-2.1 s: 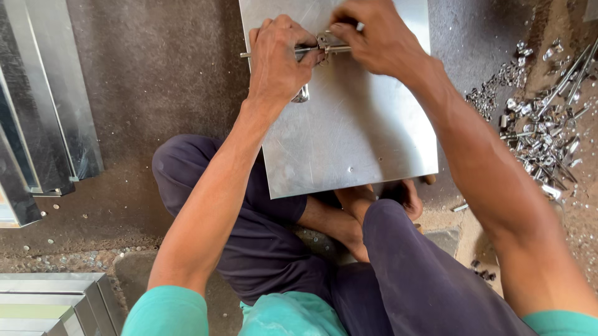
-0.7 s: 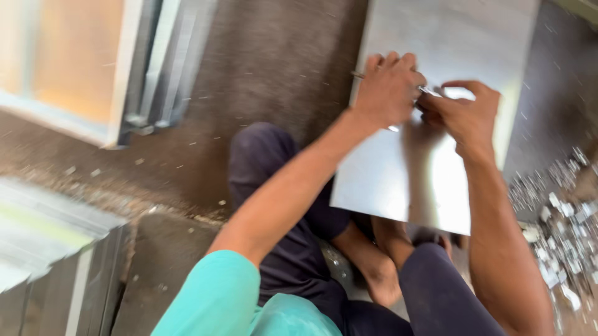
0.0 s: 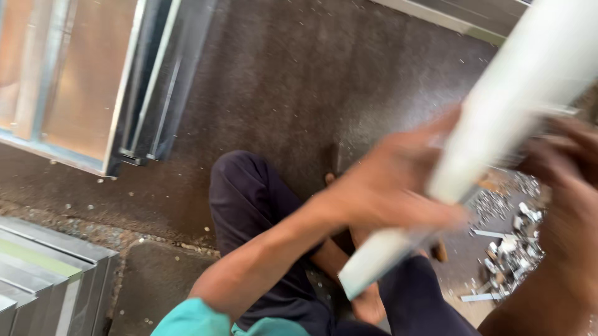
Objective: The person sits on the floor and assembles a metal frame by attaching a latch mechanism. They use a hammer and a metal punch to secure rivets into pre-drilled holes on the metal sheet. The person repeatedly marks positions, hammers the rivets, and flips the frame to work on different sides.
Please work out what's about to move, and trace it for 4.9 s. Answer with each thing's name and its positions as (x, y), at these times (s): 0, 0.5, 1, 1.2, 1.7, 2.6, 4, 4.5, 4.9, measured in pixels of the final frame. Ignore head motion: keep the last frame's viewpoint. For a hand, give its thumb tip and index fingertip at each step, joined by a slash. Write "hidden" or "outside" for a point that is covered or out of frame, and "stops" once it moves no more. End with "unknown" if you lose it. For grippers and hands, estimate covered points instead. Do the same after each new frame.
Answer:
shiny steel door panel: (477, 140) (424, 135) (416, 134) (414, 125) (388, 89) (372, 131) (389, 123) (406, 124) (411, 131)
steel latch bolt with hasp: (413, 169) (434, 201) (428, 198) (423, 187) (386, 146) (371, 199) (379, 197) (400, 196) (399, 193)
wooden-handled hammer: hidden (476, 241) (476, 241) (476, 241) (476, 241) (467, 245) (448, 174) (519, 135) (516, 145)
left hand: (461, 218)/(474, 107) (402, 187)/(439, 174) (374, 149)/(382, 144) (384, 146)/(390, 140) (348, 99)/(375, 93) (345, 144)/(360, 142) (361, 136)/(372, 136) (379, 150)/(387, 153) (369, 160)/(384, 159)
right hand: (485, 162)/(486, 137) (464, 173)/(444, 154) (445, 173)/(438, 166) (459, 164)/(435, 155) (376, 158)/(408, 134) (488, 300)/(483, 287) (452, 212)/(447, 226) (460, 192)/(485, 191) (461, 184)/(488, 185)

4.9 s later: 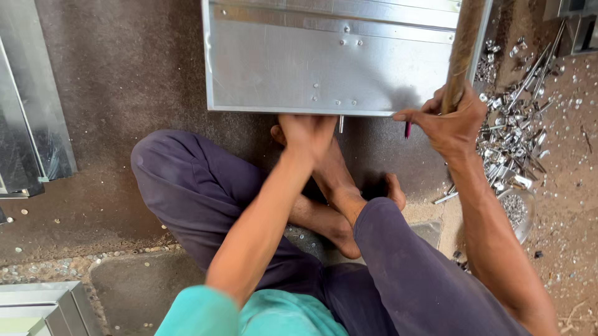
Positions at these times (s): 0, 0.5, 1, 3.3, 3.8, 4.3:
shiny steel door panel: (341, 42) (351, 44) (354, 49) hidden hidden hidden
steel latch bolt with hasp: (341, 124) (350, 115) (350, 115) hidden hidden hidden
wooden-handled hammer: (464, 51) (380, 75) (514, 119) hidden hidden (448, 139)
left hand: (299, 95)/(316, 88) (310, 92)/(359, 63) (307, 92)/(358, 59) unknown
right hand: (405, 102)/(433, 96) (392, 131)/(390, 136) (407, 134)/(404, 137) outside unknown

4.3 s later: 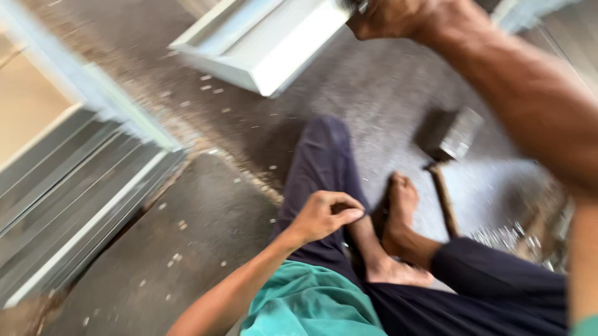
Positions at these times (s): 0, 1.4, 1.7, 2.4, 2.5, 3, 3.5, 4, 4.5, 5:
shiny steel door panel: hidden (533, 144) (494, 139) (539, 193) stops
wooden-handled hammer: (443, 198) (443, 198) (443, 198) (443, 198) (443, 198) (443, 198) (443, 198) (443, 198) (443, 198) (459, 281)
rectangular steel anvil block: (458, 133) (445, 147) (432, 184) hidden hidden hidden hidden hidden hidden hidden
left hand: (356, 212)/(358, 208) (498, 106)/(488, 107) (413, 135)/(411, 138) (403, 175)/(399, 174) (433, 219)/(431, 214) (457, 271)/(455, 270) (456, 269)/(453, 267) (461, 266)/(458, 264) (467, 260)/(471, 249) (444, 237)/(451, 235)

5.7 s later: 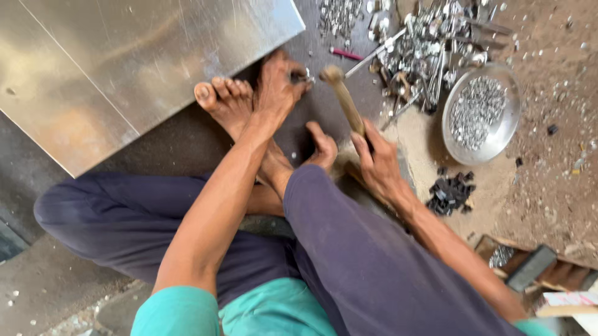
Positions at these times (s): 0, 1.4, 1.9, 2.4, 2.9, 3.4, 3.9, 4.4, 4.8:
shiny steel door panel: (136, 56) (136, 56) (136, 56) (166, 54) (151, 84) stops
steel latch bolt with hasp: hidden hidden hidden hidden outside (183, 101) (219, 78) (206, 50) (203, 61)
wooden-handled hammer: (348, 105) (373, 140) stops
small steel bolt guide bracket: hidden hidden (168, 91) (168, 91) (168, 91) (168, 91) (172, 123) (176, 104) (174, 91)
left hand: (309, 85)/(304, 76) (229, 67)/(236, 53) (94, 114)/(75, 98) (48, 105)/(62, 130) (29, 148)/outside (193, 135)/(176, 121) (160, 123)/(150, 95) (141, 102)/(135, 87) (147, 97)/(130, 79)
right hand: (359, 137)/(361, 121) (441, 35)/(439, 23) (481, 8)/(479, 2) (492, 11)/(494, 12) outside (200, 125)/(200, 115) (243, 75)/(245, 78) (222, 87)/(216, 77) (219, 96)/(217, 94)

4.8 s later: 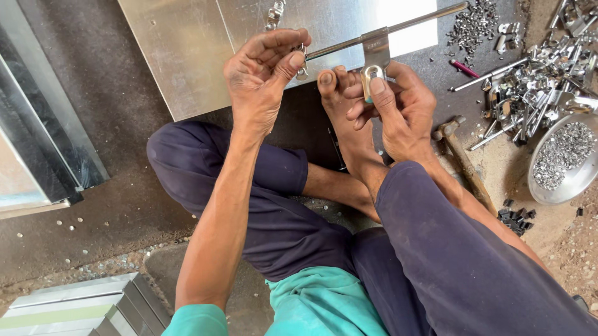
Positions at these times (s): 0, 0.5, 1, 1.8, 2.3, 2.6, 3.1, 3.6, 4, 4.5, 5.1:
steel latch bolt with hasp: (376, 42) (390, 47) (349, 96) (338, 113) (344, 42) (324, 16) (322, 20) (293, 37) (288, 36) (289, 52) (289, 53)
small steel bolt guide bracket: (302, 60) (318, 55) (341, 116) (339, 135) (324, 57) (305, 20) (303, 26) (278, 45) (278, 53) (291, 70) (290, 70)
small steel bolt guide bracket: (275, 15) (275, 15) (275, 14) (315, 52) (351, 14) (343, 13) (330, 12) (317, 11) (296, 11) (288, 34) (286, 35)
small steel latch staple: (271, 51) (271, 51) (271, 51) (262, 53) (257, 55) (278, 53) (312, 67) (308, 74) (318, 58) (316, 51) (314, 52)
left hand: (303, 58)/(295, 35) (327, 62)/(320, 35) (274, 13)/(279, 4) (299, 42)/(319, 44) (253, 54)/(264, 43) (262, 82)/(271, 61) (305, 72)/(306, 62) (298, 85)/(301, 68) (274, 103)/(267, 91) (282, 81)/(278, 68) (284, 78)/(279, 68)
right hand: (377, 80)/(367, 77) (393, 80)/(381, 81) (376, 85)/(368, 100) (364, 99)/(363, 115) (372, 64)/(356, 71) (353, 44)/(334, 39) (337, 53)/(325, 44) (322, 61)/(303, 51) (311, 42)/(305, 32) (323, 55)/(305, 37) (321, 53)/(300, 38)

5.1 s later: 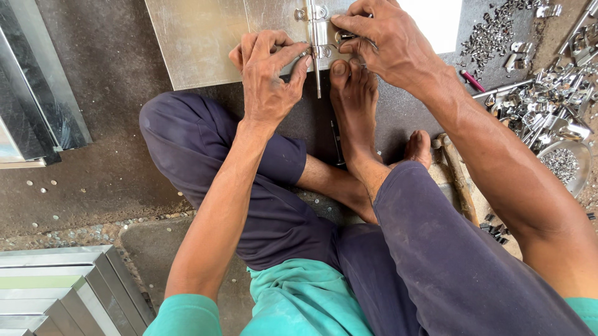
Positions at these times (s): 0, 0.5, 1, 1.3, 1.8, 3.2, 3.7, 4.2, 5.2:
steel latch bolt with hasp: (320, 33) (318, 27) (316, 31) (327, 32) (320, 24) (326, 26) (329, 27) (321, 26) (308, 36)
pink marker pen: (472, 81) (472, 81) (472, 81) (485, 72) (327, 46) hidden hidden outside (363, 34)
left hand: (310, 59)/(307, 47) (312, 4)/outside (311, 25)/outside (320, 32)/outside (313, 19)/(290, 18) (323, 20)/(304, 25) (322, 23)/(303, 24) (322, 26)/(302, 23) (339, 34)/(330, 4)
right hand: (353, 38)/(336, 18) (350, 42)/(333, 17) (471, 67)/(480, 64) (493, 72)/(494, 70) (340, 44)/(340, 31) unknown

